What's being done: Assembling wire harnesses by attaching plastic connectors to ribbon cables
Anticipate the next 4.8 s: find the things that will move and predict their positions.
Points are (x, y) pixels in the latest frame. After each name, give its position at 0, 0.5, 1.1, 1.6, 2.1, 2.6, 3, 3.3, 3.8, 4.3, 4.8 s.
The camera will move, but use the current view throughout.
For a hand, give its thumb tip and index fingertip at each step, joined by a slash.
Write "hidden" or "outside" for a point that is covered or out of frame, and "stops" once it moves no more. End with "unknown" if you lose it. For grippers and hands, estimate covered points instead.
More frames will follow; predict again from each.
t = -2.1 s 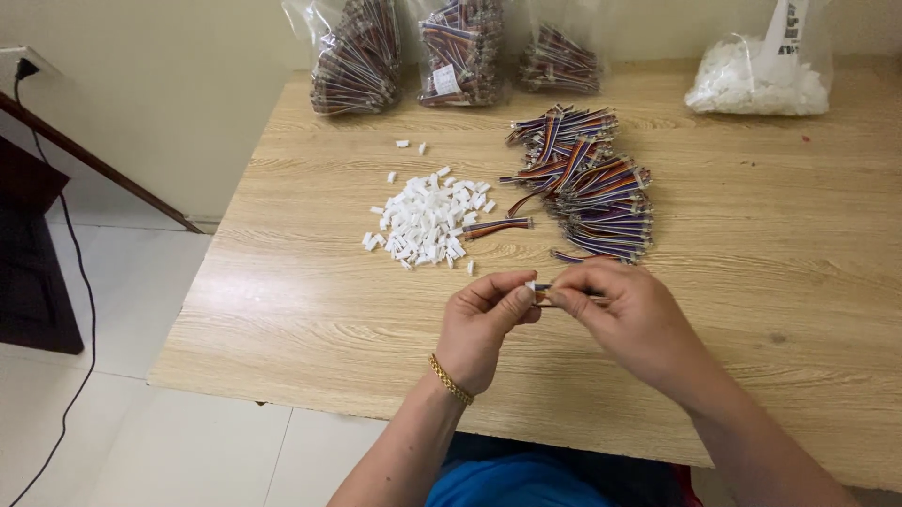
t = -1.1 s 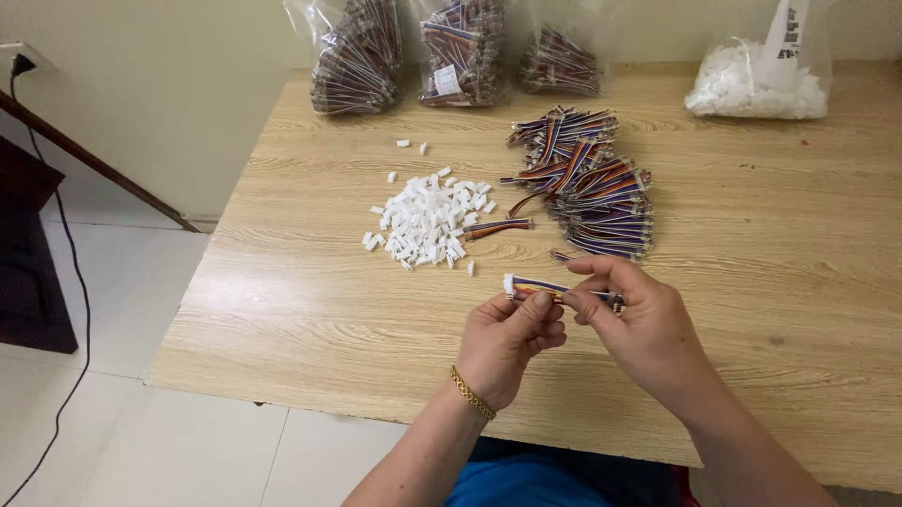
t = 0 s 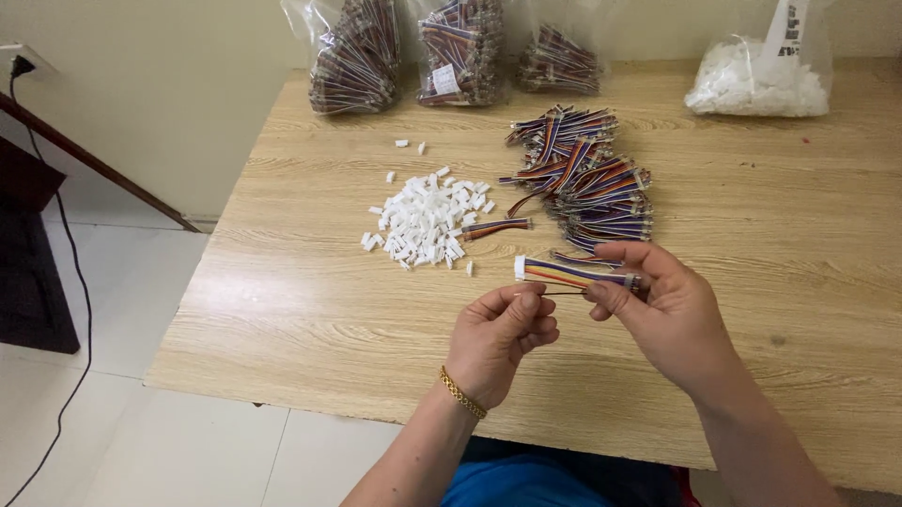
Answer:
ribbon cable with white connector: (578, 277) (570, 288) (567, 277) (575, 287) (570, 290) (564, 284) (566, 295) (558, 300) (559, 312) (556, 300) (554, 304)
left hand: (533, 294)/(540, 291) (529, 292)/(534, 297) (521, 289)/(524, 287) (527, 290)/(536, 294) (523, 288)/(532, 292) (510, 286)/(517, 290) (531, 296)/(536, 300) (542, 309)/(547, 307) (526, 297)/(533, 286) (523, 287)/(534, 283) (520, 298)/(532, 291)
right hand: (592, 288)/(599, 251) (589, 300)/(598, 262) (579, 290)/(586, 253) (570, 300)/(583, 251) (565, 307)/(573, 252) (583, 305)/(592, 260) (574, 304)/(569, 281) (553, 311)/(551, 313) (560, 314)/(560, 326) (548, 329)/(556, 336) (554, 317)/(560, 323)

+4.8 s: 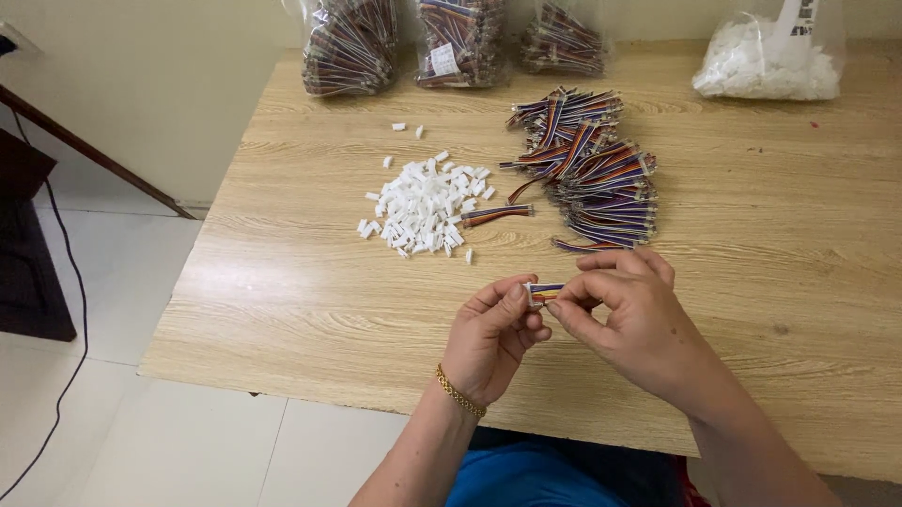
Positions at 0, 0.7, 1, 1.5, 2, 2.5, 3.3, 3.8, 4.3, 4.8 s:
ribbon cable with white connector: (555, 293) (559, 297) (555, 295) (550, 292) (575, 273) (686, 249) (715, 256) (738, 262) stops
multicolored ribbon cable: (498, 211) (498, 211) (498, 211) (498, 211) (498, 211) (504, 211) (528, 214) (525, 241) (556, 300) (554, 299)
left hand: (520, 287)/(532, 280) (525, 291)/(536, 283) (530, 291)/(538, 282) (529, 291)/(535, 282) (488, 235)/(488, 220) (492, 230)/(488, 217) (516, 221)/(517, 224) (525, 251)/(521, 239) (553, 300)/(555, 288) (553, 312)/(556, 316)
right hand: (554, 307)/(561, 313) (558, 308)/(565, 313) (556, 303)/(562, 311) (549, 301)/(559, 310) (581, 288)/(575, 285) (695, 269)/(689, 262) (701, 255)/(694, 238) (543, 280)/(543, 255) (576, 302)/(573, 287) (567, 290)/(560, 286)

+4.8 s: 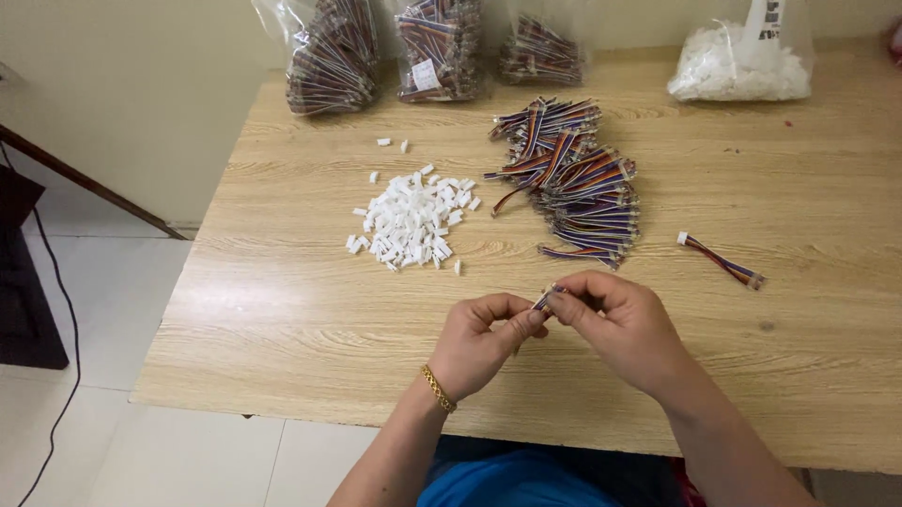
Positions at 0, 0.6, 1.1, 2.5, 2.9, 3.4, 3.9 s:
multicolored ribbon cable: (541, 304) (543, 307) (555, 298) (538, 330) (532, 306) (542, 306) (542, 316)
small white plastic connector: (458, 266) (458, 266) (458, 266) (458, 266) (468, 270) (480, 274) (511, 310)
left hand: (542, 317)/(545, 321) (534, 312)/(538, 320) (520, 308)/(520, 314) (529, 325)/(524, 333) (466, 270)/(451, 262) (484, 278)/(484, 272) (510, 315)/(512, 302)
right hand: (554, 295)/(547, 292) (561, 290)/(560, 296) (592, 293)/(594, 268) (542, 329)/(543, 334) (530, 314)/(531, 320) (536, 310)/(538, 320) (538, 323)/(544, 335)

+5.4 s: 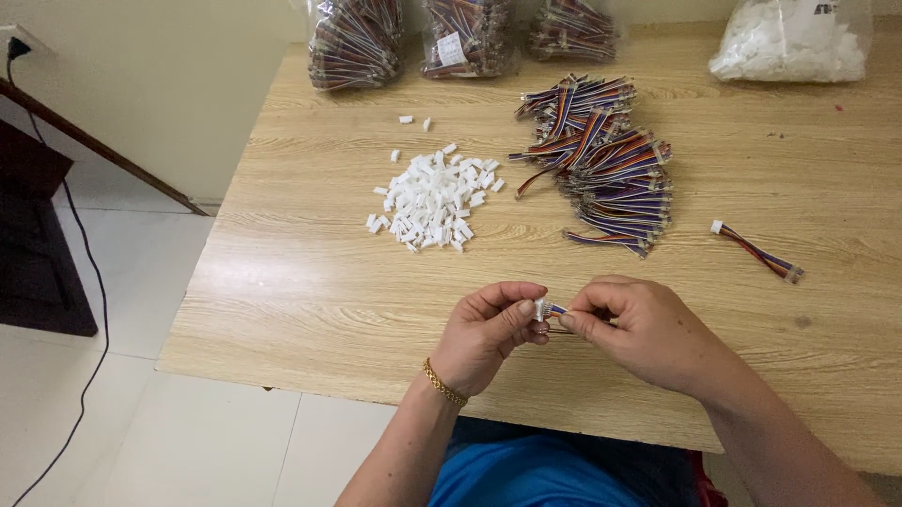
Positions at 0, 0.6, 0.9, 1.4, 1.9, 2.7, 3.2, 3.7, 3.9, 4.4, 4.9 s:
multicolored ribbon cable: (562, 315) (566, 315) (568, 315) (567, 315) (565, 314) (568, 314) (567, 312) (567, 312) (567, 316) (574, 294) (578, 288)
small white plastic connector: (540, 308) (545, 307) (548, 310) (550, 305) (547, 306) (551, 305) (551, 303) (551, 303) (552, 308) (560, 286) (562, 282)
left hand: (531, 303)/(541, 293) (538, 303)/(544, 290) (543, 308)/(547, 293) (545, 306)/(547, 292) (546, 312)/(547, 291) (549, 311)/(549, 297) (551, 312)/(551, 297) (550, 311)/(549, 299) (553, 315)/(552, 303) (541, 290)/(540, 272) (557, 303)/(556, 302)
right hand: (569, 320)/(579, 330) (569, 317)/(578, 329) (573, 319)/(582, 331) (571, 314)/(577, 326) (572, 312)/(569, 325) (574, 315)/(582, 328) (574, 309)/(582, 322) (572, 309)/(583, 327) (570, 308)/(582, 329) (583, 293)/(584, 305) (582, 289)/(580, 300)

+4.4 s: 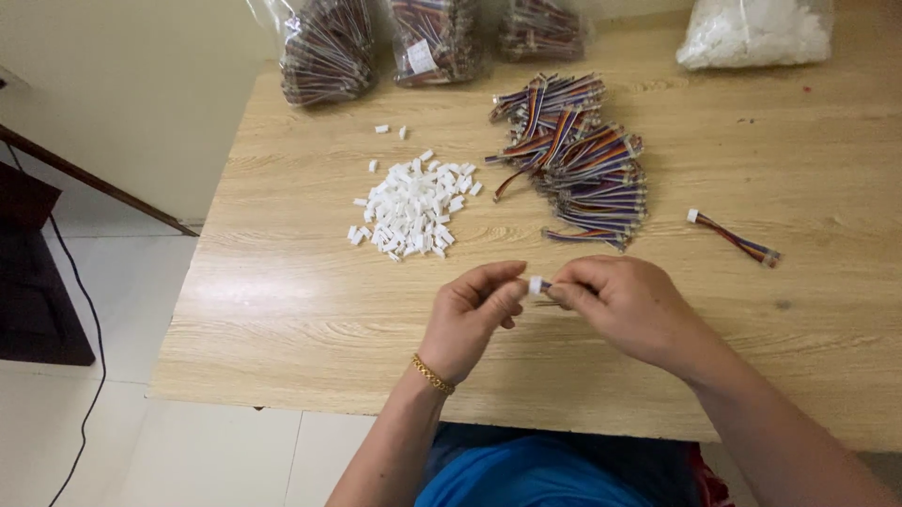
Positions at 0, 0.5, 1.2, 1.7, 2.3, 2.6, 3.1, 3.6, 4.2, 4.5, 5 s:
left hand: (521, 288)/(520, 270) (538, 300)/(538, 299) (534, 297)/(535, 293) (527, 294)/(536, 286) (522, 295)/(533, 283) (521, 295)/(532, 284) (524, 293)/(535, 283) (524, 287)/(534, 276) (527, 283)/(532, 268) stops
right hand: (561, 289)/(563, 300) (560, 285)/(559, 295) (550, 294)/(553, 301) (549, 304)/(560, 312) (548, 305)/(563, 313) (548, 310)/(562, 316) (552, 307)/(566, 312) (553, 302)/(564, 305) (551, 292)/(563, 300) (556, 291)/(566, 302) (552, 284)/(562, 295)

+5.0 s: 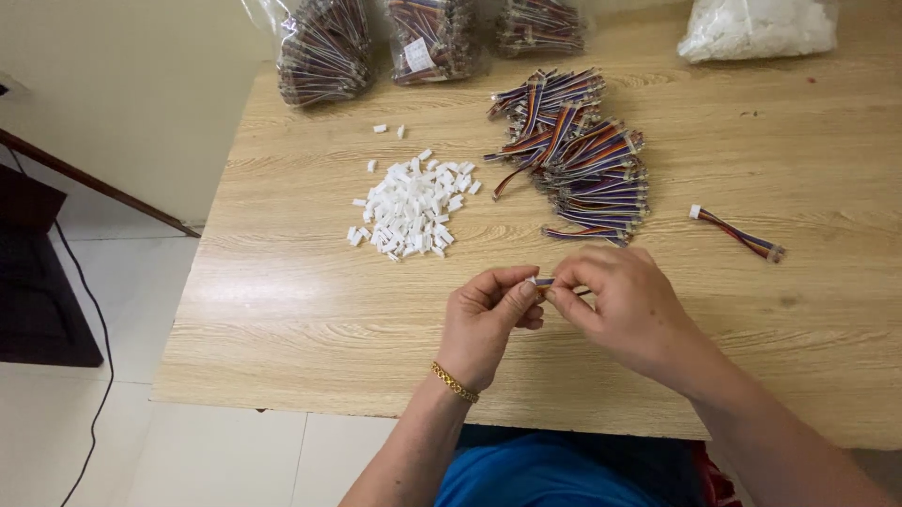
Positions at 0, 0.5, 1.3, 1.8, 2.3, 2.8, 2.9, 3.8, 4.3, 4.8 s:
multicolored ribbon cable: (550, 284) (557, 281) (555, 276) (739, 227) (766, 251) stops
small white plastic connector: (534, 282) (540, 280) (545, 276) (720, 221) hidden hidden hidden hidden hidden hidden
left hand: (531, 285)/(534, 271) (539, 284)/(542, 271) (539, 279)/(544, 269) (513, 261)/(512, 241) (524, 289)/(524, 267) (532, 287)/(534, 268) (531, 287)/(534, 267) (516, 196)/(506, 184) (525, 202)/(519, 178) (553, 182)/(521, 147)
right hand: (551, 288)/(561, 299) (559, 283)/(571, 296) (558, 284)/(567, 291) (729, 238)/(739, 235) (607, 247)/(607, 231) (631, 154)/(636, 136) (621, 138)/(630, 122) (549, 117)/(567, 99) (543, 129)/(561, 116) (567, 122)/(565, 107)

